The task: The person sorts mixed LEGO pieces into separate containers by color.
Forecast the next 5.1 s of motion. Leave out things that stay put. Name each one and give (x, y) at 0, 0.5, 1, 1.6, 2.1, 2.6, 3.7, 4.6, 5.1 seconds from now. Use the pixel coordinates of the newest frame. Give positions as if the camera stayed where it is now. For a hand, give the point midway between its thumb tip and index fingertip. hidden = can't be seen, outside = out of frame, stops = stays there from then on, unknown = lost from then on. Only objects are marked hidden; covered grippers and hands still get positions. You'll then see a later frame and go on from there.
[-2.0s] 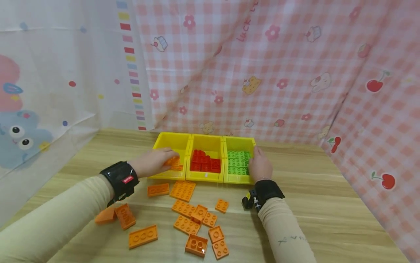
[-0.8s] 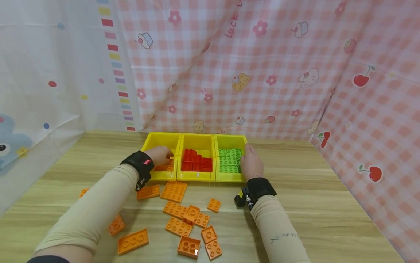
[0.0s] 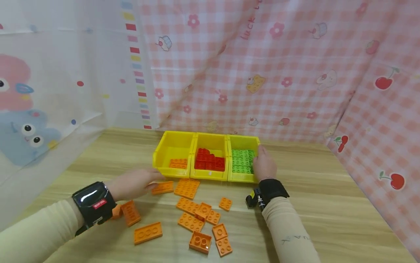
orange 2x4 LEGO plate: (148, 233) (148, 233) (155, 221) (178, 151) (182, 157) stops
orange 2x4 LEGO plate: (163, 188) (163, 188) (163, 188) (163, 188) (163, 188) (163, 188) (164, 187) (175, 160) (183, 148)
left hand: (164, 181) (157, 217) (165, 217) (183, 153) (186, 156) (186, 155) (167, 185) (177, 162) (185, 148)

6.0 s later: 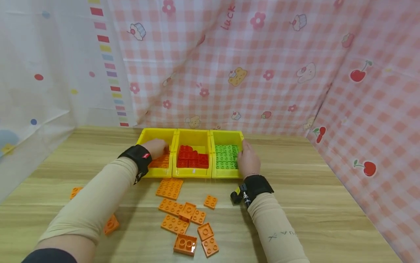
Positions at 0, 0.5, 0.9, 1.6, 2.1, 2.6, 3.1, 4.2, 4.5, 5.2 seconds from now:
orange 2x4 LEGO plate: (171, 207) (171, 207) (171, 207) (172, 208) (161, 162) (163, 143) (165, 149) (162, 152) stops
orange 2x4 LEGO plate: (111, 223) (111, 223) (111, 223) (111, 223) (111, 223) (111, 223) (111, 223) (111, 223) (111, 223) (121, 217)
left hand: (167, 152) (161, 157) (170, 195) (173, 204) (162, 164) (165, 145) (167, 148) (143, 175) (123, 203) (126, 207)

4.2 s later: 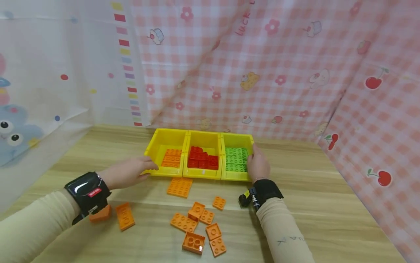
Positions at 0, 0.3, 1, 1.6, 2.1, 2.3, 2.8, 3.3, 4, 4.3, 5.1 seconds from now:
orange 2x4 LEGO plate: (125, 216) (125, 216) (135, 210) (170, 142) (177, 144) (177, 145) stops
orange 2x4 LEGO plate: (184, 223) (184, 223) (184, 223) (184, 223) (184, 223) (184, 223) (184, 223) (184, 223) (185, 223) (184, 223) (162, 151)
left hand: (156, 173) (136, 198) (138, 202) (168, 141) (174, 142) (175, 144) (176, 149) (168, 161) (184, 218) (182, 217) (165, 154)

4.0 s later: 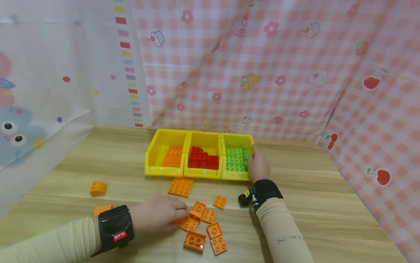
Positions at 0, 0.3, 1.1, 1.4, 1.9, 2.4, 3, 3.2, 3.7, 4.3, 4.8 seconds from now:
orange 2x4 LEGO plate: (186, 223) (185, 222) (163, 151) (175, 144) (177, 143) stops
orange 2x4 LEGO plate: (179, 191) (179, 191) (179, 191) (179, 191) (179, 191) (179, 191) (179, 191) (179, 191) (180, 192) (173, 197) (165, 181)
left hand: (185, 217) (183, 217) (166, 154) (173, 145) (175, 142) (177, 144) (176, 147) (174, 155) (181, 191) (174, 195) (165, 181)

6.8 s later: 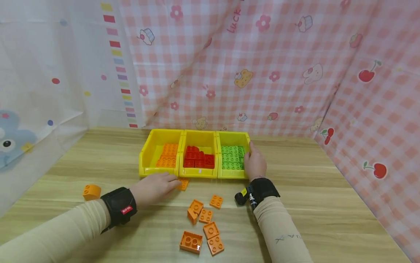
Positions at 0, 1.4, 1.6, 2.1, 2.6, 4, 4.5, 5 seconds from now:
orange 2x4 LEGO plate: (180, 184) (169, 151) (170, 152) (170, 153) (168, 157) stops
curved orange LEGO brick: (91, 192) (91, 192) (91, 192) (91, 192) (91, 192) (151, 159) stops
left hand: (179, 185) (170, 151) (171, 153) (172, 156) (131, 175) (152, 160) stops

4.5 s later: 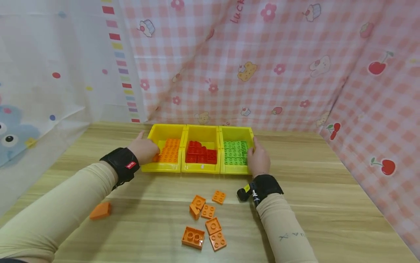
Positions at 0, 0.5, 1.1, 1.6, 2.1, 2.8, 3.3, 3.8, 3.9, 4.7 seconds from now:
sloped orange LEGO brick: (100, 211) (100, 211) (100, 211) (109, 198) (155, 147) (158, 154) (157, 154) (153, 153) stops
left hand: (156, 157) (156, 156) (116, 201) (118, 194) (153, 148) (157, 153) (159, 152) (185, 208) (190, 219) (200, 226)

